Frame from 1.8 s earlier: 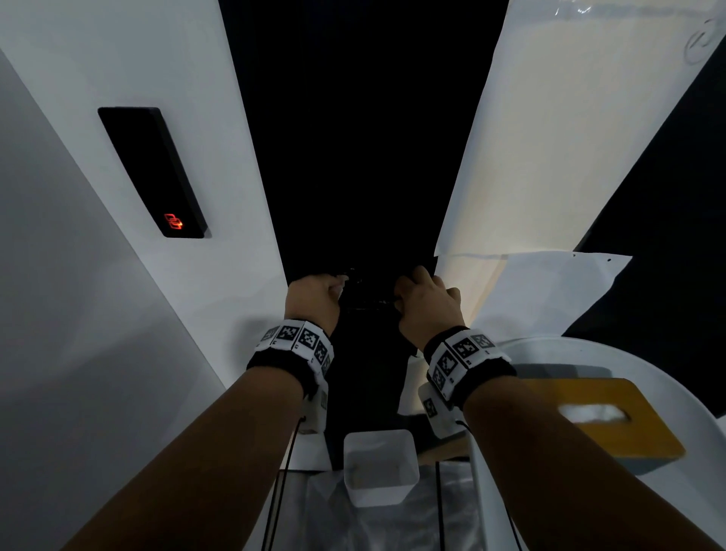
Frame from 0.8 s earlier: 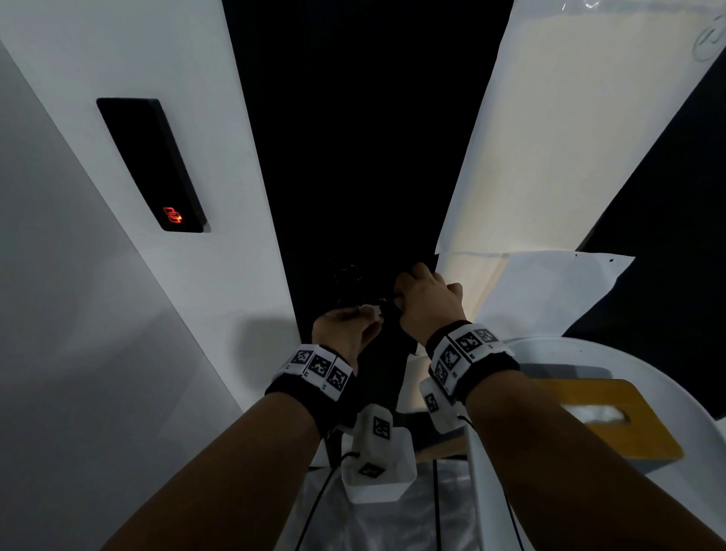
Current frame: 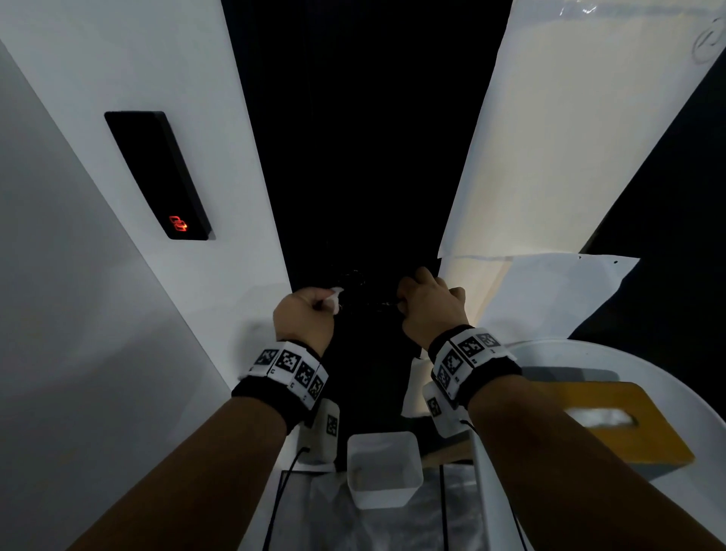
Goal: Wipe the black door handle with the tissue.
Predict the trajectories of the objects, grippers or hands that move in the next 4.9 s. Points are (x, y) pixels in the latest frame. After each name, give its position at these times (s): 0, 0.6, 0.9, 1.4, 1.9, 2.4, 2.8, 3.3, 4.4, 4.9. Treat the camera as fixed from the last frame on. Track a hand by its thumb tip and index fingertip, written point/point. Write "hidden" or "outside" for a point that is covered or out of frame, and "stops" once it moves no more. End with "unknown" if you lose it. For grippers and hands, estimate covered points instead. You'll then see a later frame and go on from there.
small crumpled white tissue: (335, 299) (354, 283) (356, 288) (341, 306) (346, 285) (358, 294) (362, 307) (382, 308) (401, 312) (373, 306)
left hand: (329, 301)/(338, 295) (341, 290)/(354, 279) (343, 290)/(359, 284) (333, 308)/(337, 303) (338, 288)/(340, 285) (347, 297)/(352, 288) (349, 302)/(349, 291) (346, 304)/(358, 293) stops
right hand: (409, 307)/(400, 297) (408, 307)/(400, 295) (408, 307)/(399, 295) (409, 308)/(401, 297) (409, 308)/(401, 298) (368, 297)/(363, 277) (367, 306)/(367, 298) (388, 309)/(388, 304) (399, 309)/(400, 311) (374, 309)/(373, 311)

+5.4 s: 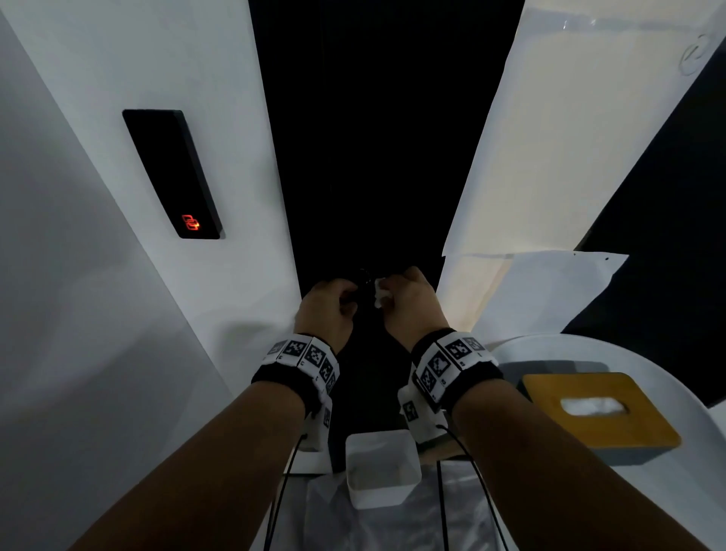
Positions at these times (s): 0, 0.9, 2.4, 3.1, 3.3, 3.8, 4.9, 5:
small crumpled white tissue: (380, 294) (355, 295) (348, 308) (353, 299) (357, 307) (362, 301) (375, 299) (394, 298)
left hand: (353, 303)/(358, 286) (356, 296)/(357, 292) (349, 303)/(344, 317) (352, 296)/(339, 306) (359, 307)/(346, 311) (365, 304)/(368, 302) (357, 302)/(362, 294) (357, 304)/(361, 294)
right hand: (389, 301)/(381, 293) (402, 303)/(400, 298) (402, 307)/(398, 299) (402, 307)/(398, 298) (403, 308)/(398, 299) (404, 305)/(397, 299) (381, 305)/(385, 303) (401, 305)/(402, 300)

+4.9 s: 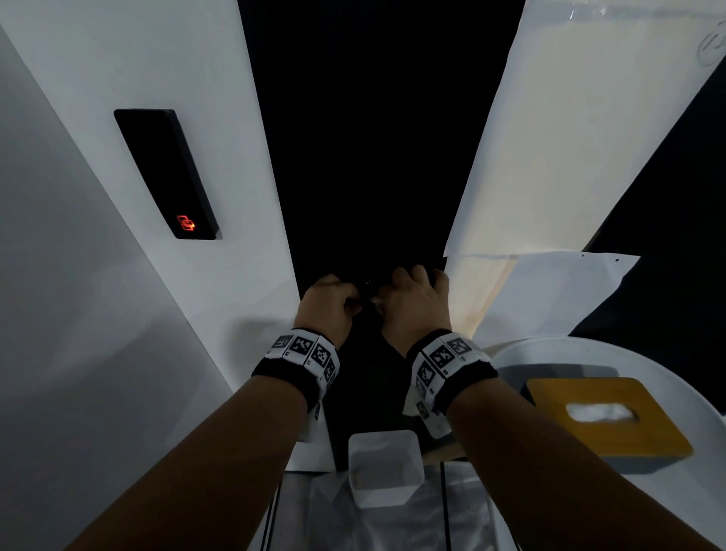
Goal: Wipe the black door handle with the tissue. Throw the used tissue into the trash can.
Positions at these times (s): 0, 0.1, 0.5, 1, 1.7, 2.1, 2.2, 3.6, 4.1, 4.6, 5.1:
small crumpled white tissue: (374, 301) (393, 299) (420, 299) (432, 308) (361, 315) (409, 300) (401, 300) (385, 303) (379, 303) (387, 330) (387, 393)
left hand: (356, 303)/(361, 295) (356, 305)/(360, 295) (357, 305)/(361, 295) (358, 305)/(360, 294) (350, 305)/(360, 294) (350, 303)/(362, 293) (349, 302)/(361, 292) (379, 301)/(379, 292) (375, 304)/(374, 299) (380, 327)/(380, 328) (379, 391)/(382, 386)
right hand: (379, 308)/(384, 305) (400, 307)/(402, 302) (436, 311)/(429, 304) (438, 302)/(443, 323) (365, 316)/(362, 323) (421, 315)/(413, 305) (415, 314)/(409, 304) (393, 306)/(391, 295) (396, 310)/(392, 298) (400, 330)/(398, 320) (396, 394)/(394, 385)

